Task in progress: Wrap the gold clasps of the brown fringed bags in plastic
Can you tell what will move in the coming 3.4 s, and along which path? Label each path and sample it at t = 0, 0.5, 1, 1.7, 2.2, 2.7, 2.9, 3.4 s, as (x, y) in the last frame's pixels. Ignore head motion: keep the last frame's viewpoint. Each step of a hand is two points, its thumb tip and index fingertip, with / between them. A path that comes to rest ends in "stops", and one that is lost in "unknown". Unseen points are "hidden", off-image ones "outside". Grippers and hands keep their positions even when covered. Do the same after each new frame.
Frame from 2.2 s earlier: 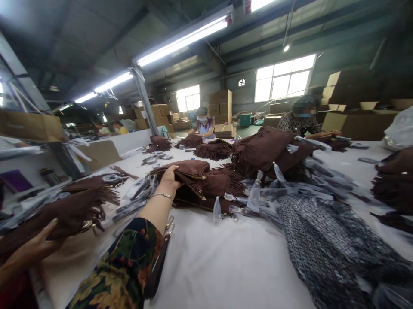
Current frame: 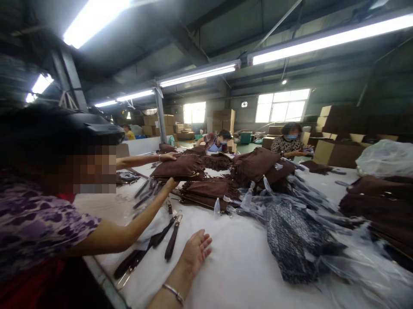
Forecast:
stack of brown fringed bags: hidden (242, 261) (238, 264) (250, 280) (254, 296) outside outside outside
left hand: (203, 231)/(204, 231) (215, 239)/(224, 237) (218, 241)/(229, 243) (225, 246)/(243, 250) (247, 267)/(262, 276) (239, 266)/(257, 276) (230, 262)/(253, 271) unknown

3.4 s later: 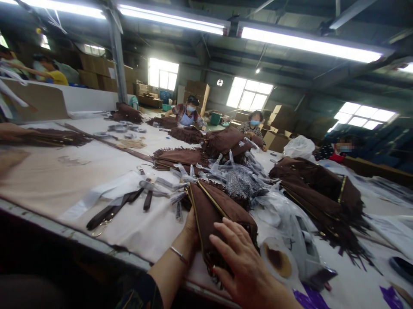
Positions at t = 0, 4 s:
stack of brown fringed bags: (221, 223) (255, 168)
right hand: (226, 260)/(212, 234) (368, 198)/(386, 167)

